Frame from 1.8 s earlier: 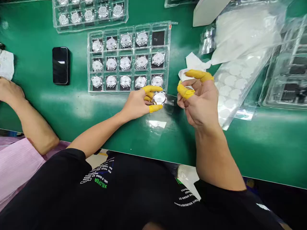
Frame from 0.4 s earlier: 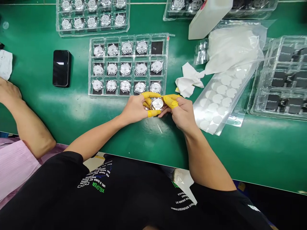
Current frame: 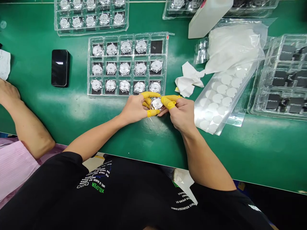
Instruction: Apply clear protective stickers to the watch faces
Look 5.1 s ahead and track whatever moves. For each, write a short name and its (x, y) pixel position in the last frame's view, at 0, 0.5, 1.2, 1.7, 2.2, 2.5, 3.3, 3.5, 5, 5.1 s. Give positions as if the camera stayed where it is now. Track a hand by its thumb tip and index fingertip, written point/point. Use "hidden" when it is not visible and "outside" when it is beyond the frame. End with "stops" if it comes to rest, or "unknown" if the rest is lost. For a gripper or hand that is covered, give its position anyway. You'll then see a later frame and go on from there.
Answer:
silver watch case: (156, 103) (157, 104) (157, 104) (158, 104) (168, 49) (158, 48) (156, 47) stops
silver watch case: (141, 47) (141, 47) (141, 47) (141, 47) (141, 47) (141, 47) (160, 99) (160, 102) stops
small white wiping cloth: (185, 87) (185, 87) (185, 87) (185, 87) (185, 87) (185, 87) hidden hidden outside outside
nearly empty clear sticker sheet: (155, 127) (155, 126) (155, 127) (155, 128) (151, 122) (155, 121) (151, 129) (149, 131) (152, 125) (151, 126)
right hand: (158, 99)/(159, 104) (160, 109)/(160, 104) (159, 103)/(161, 106) (161, 103)/(161, 107) (167, 52)/(166, 52) (162, 50)/(166, 50) (154, 93)/(169, 80) (154, 105)/(168, 91) outside outside

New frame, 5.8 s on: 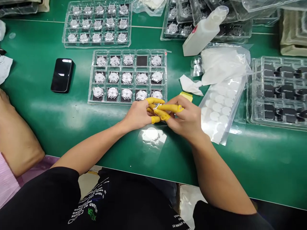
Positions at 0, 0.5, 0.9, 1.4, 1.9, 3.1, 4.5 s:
silver watch case: (157, 107) (157, 107) (161, 109) (163, 113) (162, 111) stops
small white wiping cloth: (158, 111) (158, 110) (180, 100) (195, 100) stops
left hand: (160, 119)/(163, 104) (161, 120)/(163, 104) (161, 119)/(163, 103) (161, 122)/(167, 109) (162, 120)/(166, 105) stops
right hand: (162, 109)/(161, 111) (162, 109)/(164, 110) (179, 98)/(179, 94) (179, 113)/(175, 111) (176, 111)/(173, 109) (161, 111)/(165, 111) (175, 102)/(178, 98)

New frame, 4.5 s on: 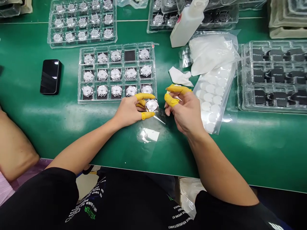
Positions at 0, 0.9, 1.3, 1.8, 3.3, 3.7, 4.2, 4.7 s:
silver watch case: (152, 105) (151, 105) (160, 86) (129, 56) stops
silver watch case: (116, 56) (116, 56) (116, 56) (116, 56) (151, 102) (151, 105) (150, 106) (152, 104)
small white wiping cloth: (177, 90) (177, 90) hidden hidden (173, 93) (146, 107) (151, 108) (175, 85)
nearly empty clear sticker sheet: (150, 134) (151, 131) (146, 132) (143, 131) (150, 132) (146, 135) (147, 134) (149, 130)
right hand: (162, 95)/(167, 91) (154, 100)/(154, 100) (160, 81)/(166, 78) (123, 51)/(126, 47) (169, 94)/(169, 93) (151, 105)/(150, 107) (150, 105)/(152, 104) (169, 93)/(173, 84)

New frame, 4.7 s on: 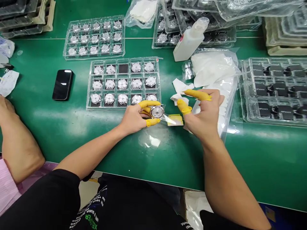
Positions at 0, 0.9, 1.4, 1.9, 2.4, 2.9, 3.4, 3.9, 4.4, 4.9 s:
right hand: (174, 103)/(178, 94) (168, 109)/(171, 109) (157, 115)/(160, 114) (156, 114)/(160, 114) (157, 113)/(160, 114) (183, 99)/(179, 112) (150, 118)/(157, 114) (161, 110)/(159, 117) (162, 114)/(158, 120) (160, 117)/(157, 116)

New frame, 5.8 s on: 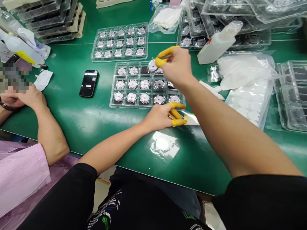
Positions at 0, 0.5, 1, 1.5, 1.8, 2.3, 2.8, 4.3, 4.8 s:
silver watch case: (172, 98) (159, 81) (148, 67) stops
silver watch case: (133, 71) (134, 72) (191, 103) (184, 113) (184, 109) (183, 108) (183, 108) (192, 115) (186, 109)
nearly empty clear sticker sheet: (168, 141) (158, 140) (170, 140) (175, 137) (179, 133) (179, 132) (172, 135) hidden hidden
bag of white round sticker sheets: (247, 105) (247, 105) (247, 105) (247, 105) (248, 116) (261, 116) (270, 113) stops
left hand: (185, 123)/(187, 110) (173, 120)/(173, 118) (190, 119)/(184, 97) (178, 119)/(182, 107) (183, 119)/(183, 102) (183, 118)/(183, 100) (182, 118)/(185, 101) (195, 131)/(196, 110) (193, 123)/(187, 103)

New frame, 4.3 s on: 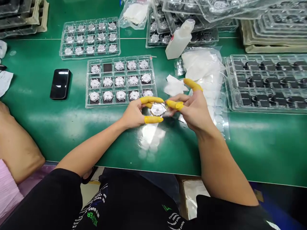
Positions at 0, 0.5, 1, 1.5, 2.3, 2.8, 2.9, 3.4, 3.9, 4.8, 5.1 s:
silver watch case: (158, 109) (153, 104) (155, 108) (155, 107) (154, 110) (155, 110) (155, 111) (155, 111) (155, 110) (156, 108) (155, 118)
clear sheet of round stickers: (150, 141) (155, 142) (168, 142) (167, 142) (158, 145) stops
yellow and white card: (165, 111) (165, 111) (165, 111) (165, 111) (165, 111) (165, 111) (165, 111) (165, 111) (165, 111) (183, 99) (169, 103)
left hand: (163, 123)/(163, 103) (161, 115)/(156, 98) (160, 121)/(159, 103) (161, 120)/(159, 102) (157, 119)/(158, 104) (156, 119)/(159, 105) (155, 119)/(159, 105) (156, 119)/(159, 105) (155, 118)/(158, 103) (155, 118)/(158, 103) (158, 128)/(160, 113)
right hand: (163, 104)/(179, 84) (159, 112)/(165, 96) (164, 110)/(166, 103) (171, 110)/(166, 111) (155, 107)/(158, 107) (154, 107)/(158, 107) (154, 107)/(158, 108) (153, 108)/(156, 108) (181, 95)/(188, 87) (179, 106)/(190, 110) (169, 105)/(171, 109)

